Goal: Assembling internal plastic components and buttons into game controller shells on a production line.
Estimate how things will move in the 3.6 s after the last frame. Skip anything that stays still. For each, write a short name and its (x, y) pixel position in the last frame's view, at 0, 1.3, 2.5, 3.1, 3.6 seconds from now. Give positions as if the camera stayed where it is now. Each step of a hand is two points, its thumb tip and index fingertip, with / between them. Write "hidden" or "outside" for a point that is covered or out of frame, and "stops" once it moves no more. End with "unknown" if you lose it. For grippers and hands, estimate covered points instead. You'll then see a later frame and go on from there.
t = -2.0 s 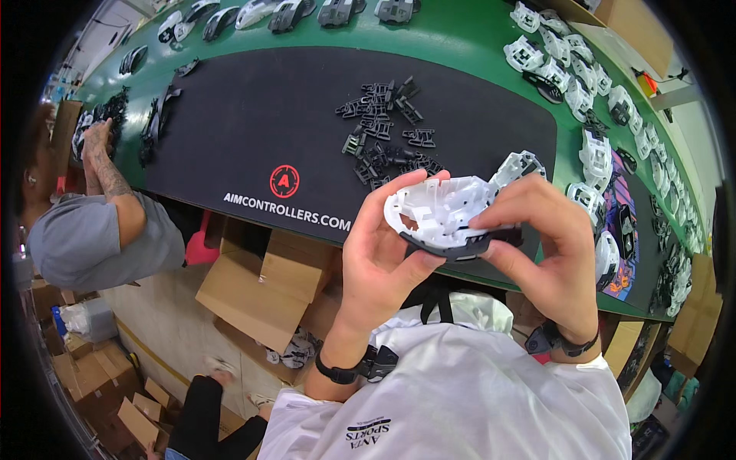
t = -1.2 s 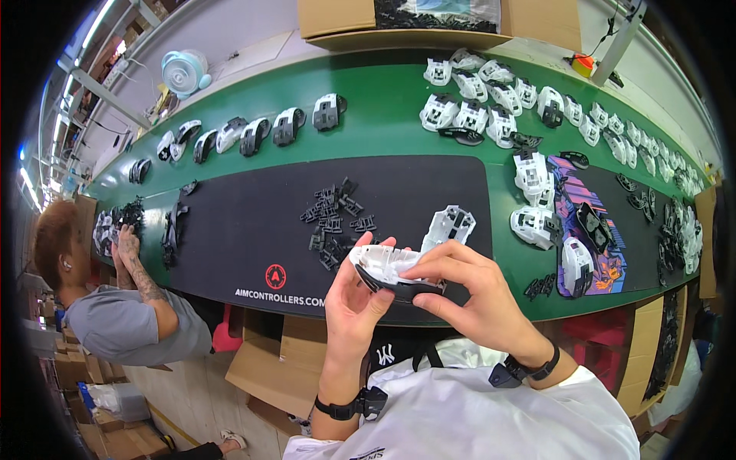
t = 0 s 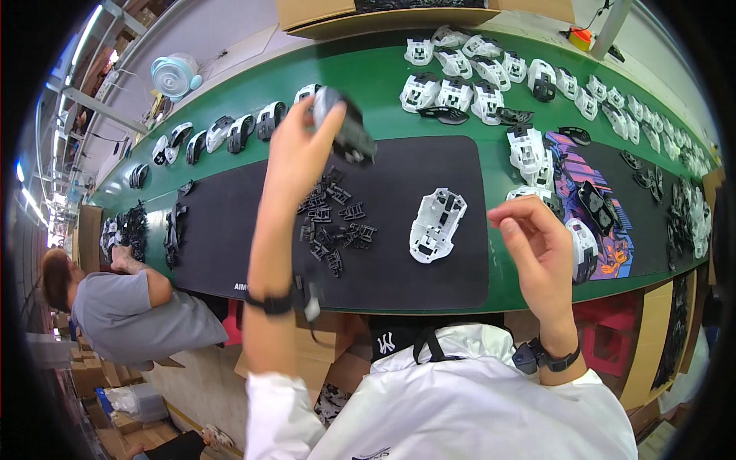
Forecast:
white and black plastic shell: (343, 127) hidden (327, 95) stops
white and black plastic shell: (419, 51) (371, 72) (396, 249) (384, 222) (389, 228)
small black button piece: hidden (470, 165) (405, 251) (397, 238) (402, 243)
left hand: (341, 110)/(319, 103) (392, 108)/(374, 61) (409, 278)/(391, 257) (400, 264)/(389, 246) (401, 261)/(393, 254)
right hand: (494, 233)/(491, 209) (484, 161)/(472, 145) (431, 250)/(420, 250) (412, 242)/(396, 221) (409, 242)/(404, 221)

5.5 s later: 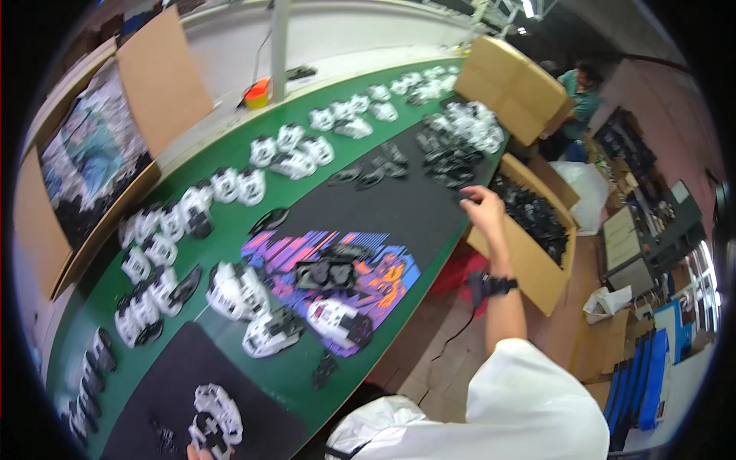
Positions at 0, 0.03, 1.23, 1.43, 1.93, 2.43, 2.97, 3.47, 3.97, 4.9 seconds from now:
white and black plastic shell: (209, 435) (204, 430) outside outside outside outside (125, 386) (98, 324) stops
bunch of white plastic shells: (145, 293) (145, 293) (145, 293) (145, 293) (145, 293) (145, 293) (145, 293) (131, 282) (146, 283) (149, 278)
black curved side panel: (468, 197) (471, 199) outside outside outside outside hidden hidden hidden hidden
left hand: (215, 445)/(200, 439) (216, 444)/(199, 440) outside outside outside outside (113, 297)/(99, 296) (130, 291)/(123, 297) (138, 266)/(119, 268) (125, 268)/(134, 268)
right hand: (468, 200)/(472, 192) (466, 201)/(468, 190) outside outside outside outside (135, 324)/(139, 277) (147, 313)/(147, 265) (131, 291)/(153, 263) (147, 240)/(147, 238)

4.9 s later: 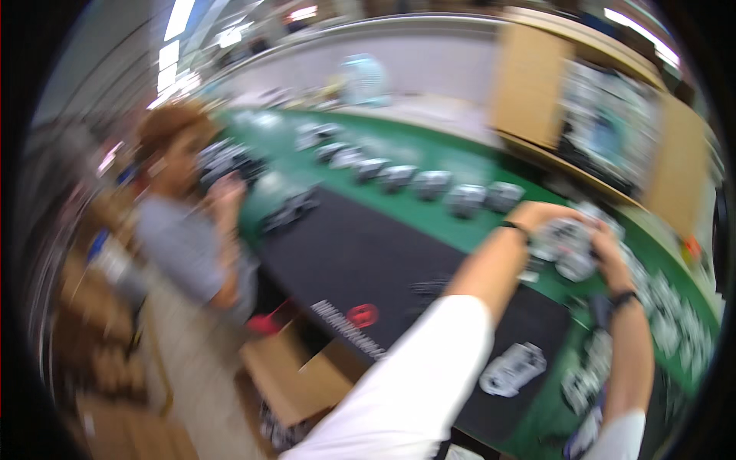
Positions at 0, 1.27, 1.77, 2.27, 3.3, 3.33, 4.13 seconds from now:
white and black plastic shell: (570, 186) (570, 186) (570, 186) (570, 186) hidden hidden (383, 253)
bunch of white plastic shells: (572, 242) (329, 455) hidden hidden hidden hidden hidden
left hand: (575, 216)/(574, 224) (265, 427)/(257, 414) (274, 398)/(270, 401) (251, 362)/(255, 355) (544, 213)/(546, 194) (532, 204)/(538, 187) (382, 255)/(380, 256)
right hand: (578, 215)/(575, 212) (351, 433)/(336, 417) (266, 411)/(261, 401) (280, 385)/(277, 377) (512, 338)/(524, 316) (513, 337)/(525, 315) (418, 284)/(436, 274)

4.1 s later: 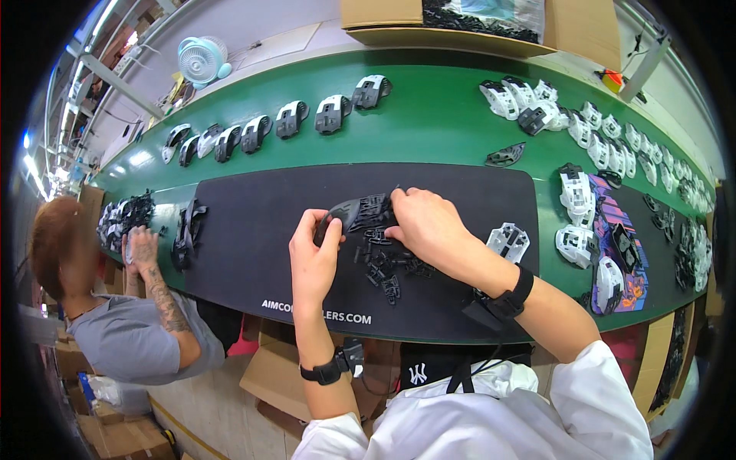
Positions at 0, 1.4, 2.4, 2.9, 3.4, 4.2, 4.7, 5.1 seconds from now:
white and black plastic shell: (342, 216) (652, 241) (435, 265) (428, 254) (477, 312) (486, 322) (483, 328) (486, 323)
small black button piece: hidden (572, 219) (439, 267) (426, 251) (475, 295) (497, 312) hidden hidden
black curved side panel: (505, 154) (505, 154) (505, 154) (520, 141) (530, 301) (553, 248) (494, 323) (494, 321)
left hand: (336, 217)/(334, 220) (536, 251)/(535, 198) (429, 276)/(427, 273) (410, 258)/(432, 257) (422, 286)/(470, 298) (475, 312)/(477, 302) (416, 314)/(478, 302) (492, 326)/(484, 297)
right hand: (390, 227)/(405, 207) (576, 227)/(583, 198) (495, 217)/(491, 160) (526, 143)/(525, 135) (530, 296)/(526, 284) (566, 249)/(564, 236) (518, 308)/(509, 299) (510, 309)/(497, 298)

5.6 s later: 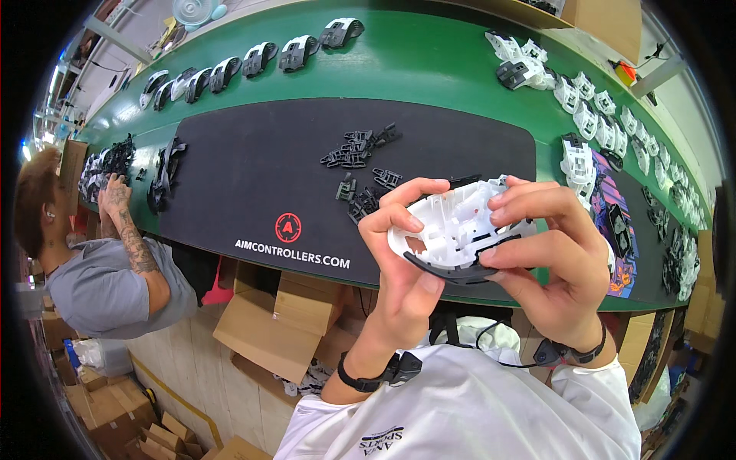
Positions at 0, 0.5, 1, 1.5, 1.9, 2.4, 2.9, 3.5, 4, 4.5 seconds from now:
white and black plastic shell: (454, 230) (456, 227) (467, 221) (498, 175) (386, 46) (392, 50) stops
white and black plastic shell: (503, 46) (503, 46) (503, 46) (503, 46) (503, 46) (506, 46) (550, 5) (506, 289) (459, 240) (444, 242)
small black button piece: hidden hidden hidden hidden hidden hidden (587, 137) (529, 228) (456, 226) (436, 237)
black curved side panel: (460, 269) (466, 266) (465, 251) (480, 186) hidden hidden hidden hidden hidden hidden
left hand: (444, 273)/(409, 203) (455, 270)/(398, 168) (473, 260)/(436, 179) (486, 180)/(462, 142) (393, 33)/(369, 41) (493, 42)/(459, 38) (525, 1)/outside (458, 253)/(425, 162) (451, 249)/(392, 160) (431, 237)/(391, 169)
right hand: (498, 267)/(497, 255) (488, 274)/(486, 239) (485, 267)/(486, 243) (498, 214)/(493, 187) (409, 150)/(398, 126) (462, 144)/(456, 138) (593, 143)/(598, 123) (530, 236)/(534, 215) (458, 230)/(476, 225) (486, 227)/(483, 212)

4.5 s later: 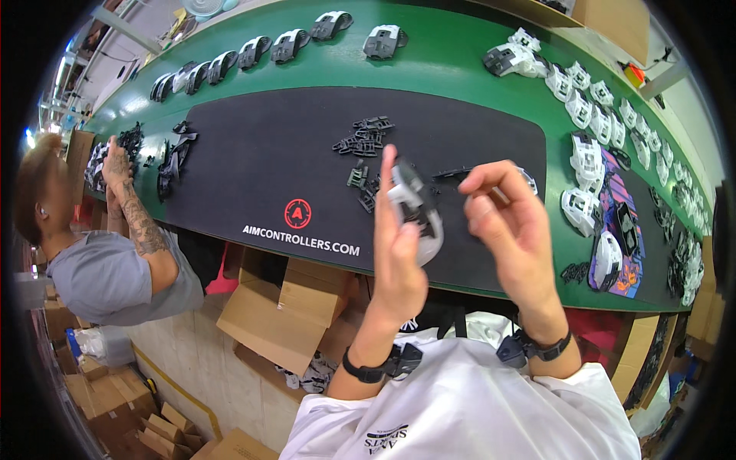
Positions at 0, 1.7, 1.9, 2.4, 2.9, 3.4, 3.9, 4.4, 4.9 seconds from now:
white and black plastic shell: (414, 213) (457, 206) (473, 212) (509, 236) (506, 244) (524, 206) (524, 214) (485, 44) hidden
white and black plastic shell: (504, 59) (504, 59) (504, 59) (504, 59) (504, 59) (504, 59) (504, 59) (504, 59) (520, 52)
small black button piece: (419, 219) (444, 204) hidden hidden hidden hidden hidden hidden hidden
black curved side panel: (452, 175) (473, 211) (474, 211) (501, 260) (504, 273) (511, 235) (467, 247) (433, 57) hidden
left hand: (412, 218)/(374, 150) (450, 225)/(421, 154) (480, 241)/(432, 155) (497, 289)/(494, 171) (494, 294)/(503, 186) (505, 241)/(468, 156) (468, 236)/(440, 168) (447, 43)/(422, 16) (502, 56)/(497, 33)
right hand: (469, 205)/(467, 190) (479, 217)/(485, 181) (477, 231)/(484, 189) (507, 241)/(510, 219) (519, 250)/(523, 233) (532, 237)/(532, 215) (487, 263)/(493, 237) (653, 261)/(662, 232) (635, 241)/(641, 233)

